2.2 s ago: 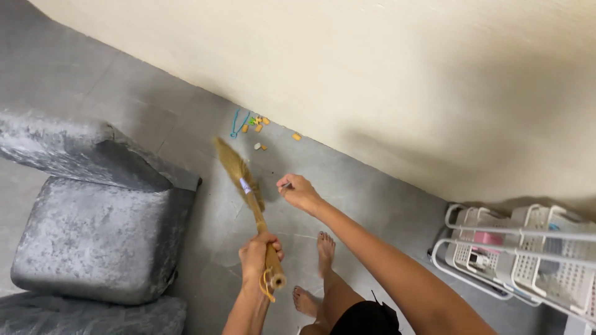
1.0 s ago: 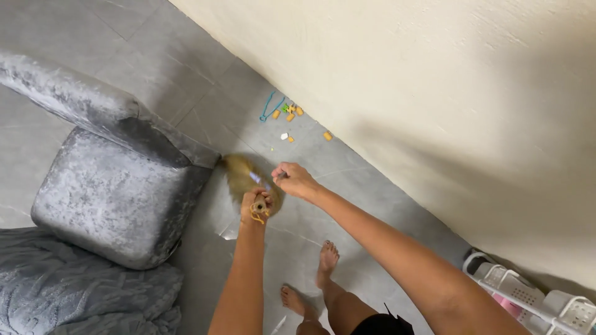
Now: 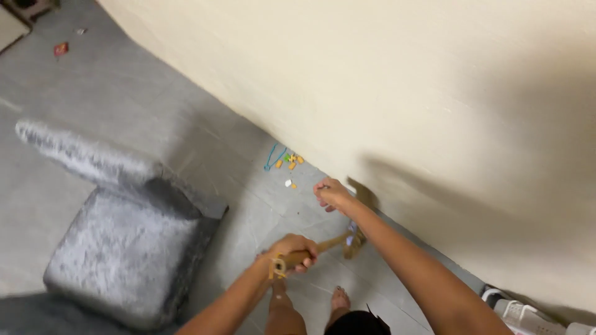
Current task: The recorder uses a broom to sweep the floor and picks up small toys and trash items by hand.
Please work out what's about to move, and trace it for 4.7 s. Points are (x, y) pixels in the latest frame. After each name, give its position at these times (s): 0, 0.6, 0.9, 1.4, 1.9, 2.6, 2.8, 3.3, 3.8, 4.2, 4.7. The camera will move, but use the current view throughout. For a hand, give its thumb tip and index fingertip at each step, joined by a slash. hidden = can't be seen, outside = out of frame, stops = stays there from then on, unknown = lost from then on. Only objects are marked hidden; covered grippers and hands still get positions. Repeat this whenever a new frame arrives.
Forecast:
straw broom with bamboo handle: (339, 240) (242, 160) (217, 128) (240, 125) (266, 142) (223, 106) (248, 134) (223, 121) (158, 75) (156, 80) (139, 72)
blue toy tongs: (273, 157) (273, 157) (224, 126) (208, 118) (208, 118) (208, 118) (208, 118) (208, 118) (162, 82) (172, 114) (172, 114)
small green toy: (288, 158) (288, 158) (288, 158) (288, 158) (288, 158) (288, 158) (288, 158) (288, 158) (172, 69) (190, 90) (190, 90)
tiny round orange piece: (294, 186) (294, 186) (294, 186) (294, 186) (294, 186) (294, 186) (294, 186) (294, 186) (160, 108) (161, 122) (161, 122)
orange toy cylinder: (329, 180) (329, 180) (329, 180) (329, 180) (329, 180) (220, 101) (205, 97) stops
orange toy cylinder: (300, 159) (275, 141) (263, 132) hidden hidden hidden (185, 103) stops
small thin dark item: (322, 188) (282, 173) (281, 161) (274, 125) (294, 124) (270, 121) (263, 119) (257, 92) (229, 75) (195, 65) (190, 51)
left hand: (313, 249)/(311, 253) (230, 169)/(230, 170) (218, 143)/(217, 144) (202, 148)/(204, 150) (246, 143)/(245, 147) (214, 142)/(216, 142) (226, 160)/(227, 162) (216, 128)/(216, 130) (175, 95)/(173, 99) (136, 100)/(140, 103) (154, 91)/(153, 94)
right hand: (314, 193)/(314, 193) (277, 174)/(279, 176) (274, 161)/(276, 163) (268, 129)/(268, 129) (287, 130)/(287, 128) (266, 122)/(264, 123) (258, 120)/(257, 120) (251, 93)/(251, 93) (224, 74)/(226, 79) (190, 65)/(191, 68) (185, 51)/(186, 55)

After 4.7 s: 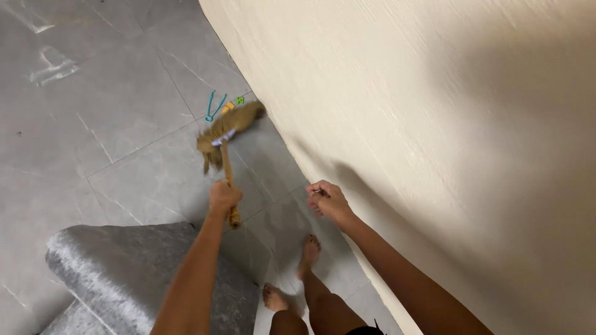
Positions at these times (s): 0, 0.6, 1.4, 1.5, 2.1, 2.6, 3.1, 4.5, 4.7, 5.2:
straw broom with bamboo handle: (225, 154) (234, 157) (196, 116) (207, 107) (174, 95) (162, 81) (169, 77) (179, 2) outside (129, 16)
small green toy: (240, 100) (240, 100) (240, 100) (240, 100) (240, 100) (240, 100) (240, 100) hidden outside (194, 24)
small thin dark item: (319, 192) (284, 149) hidden hidden hidden hidden hidden hidden hidden hidden
left hand: (238, 194)/(233, 190) (239, 201)/(233, 196) (187, 154)/(189, 152) (206, 136)/(206, 141) (137, 136)/(143, 132) (167, 117)/(163, 118) (142, 128)/(145, 123) (173, 22)/(175, 22) (149, 5)/(151, 8) (122, 22)/(120, 26)
right hand: (312, 193)/(309, 191) (279, 150)/(276, 150) (255, 52)/(257, 56) (252, 45)/(254, 50) (248, 38)/(252, 42) (248, 49)/(253, 54) (241, 28)/(244, 35) outside outside outside

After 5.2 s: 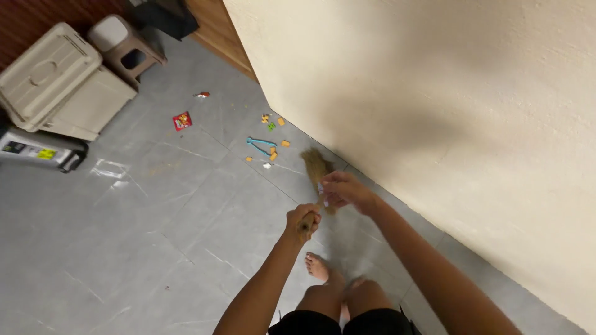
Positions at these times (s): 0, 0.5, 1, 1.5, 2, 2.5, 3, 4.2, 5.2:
straw broom with bamboo handle: (319, 197) (301, 203) (301, 289) outside outside outside outside outside outside
left hand: (316, 207)/(314, 210) (307, 228)/(308, 232) (287, 298)/(295, 304) (286, 332)/(290, 330) outside outside outside outside outside
right hand: (324, 185)/(323, 184) (308, 226)/(304, 215) (280, 316)/(274, 307) outside outside outside outside outside outside

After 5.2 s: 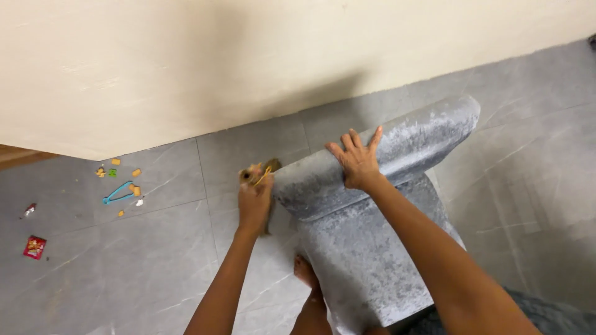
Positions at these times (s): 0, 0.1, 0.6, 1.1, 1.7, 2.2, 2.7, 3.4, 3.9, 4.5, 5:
straw broom with bamboo handle: (261, 181) (254, 188) (245, 176) (261, 155) (257, 133) (211, 155) (100, 187) outside outside outside outside
grey velvet chair: (377, 205) (380, 198) (349, 156) (355, 111) (351, 78) (353, 80) (353, 80) hidden hidden hidden hidden
left hand: (275, 178)/(254, 168) (261, 182)/(254, 181) (244, 163)/(241, 169) (261, 150)/(256, 145) (233, 110)/(239, 110) (173, 149)/(178, 142) (88, 225)/(91, 225) outside outside outside outside
right hand: (351, 178)/(330, 145) (351, 174)/(330, 139) (316, 140)/(298, 87) (314, 112)/(299, 57) (318, 73)/(301, 28) (217, 141)/(170, 109) (135, 214)/(123, 214) outside outside outside outside

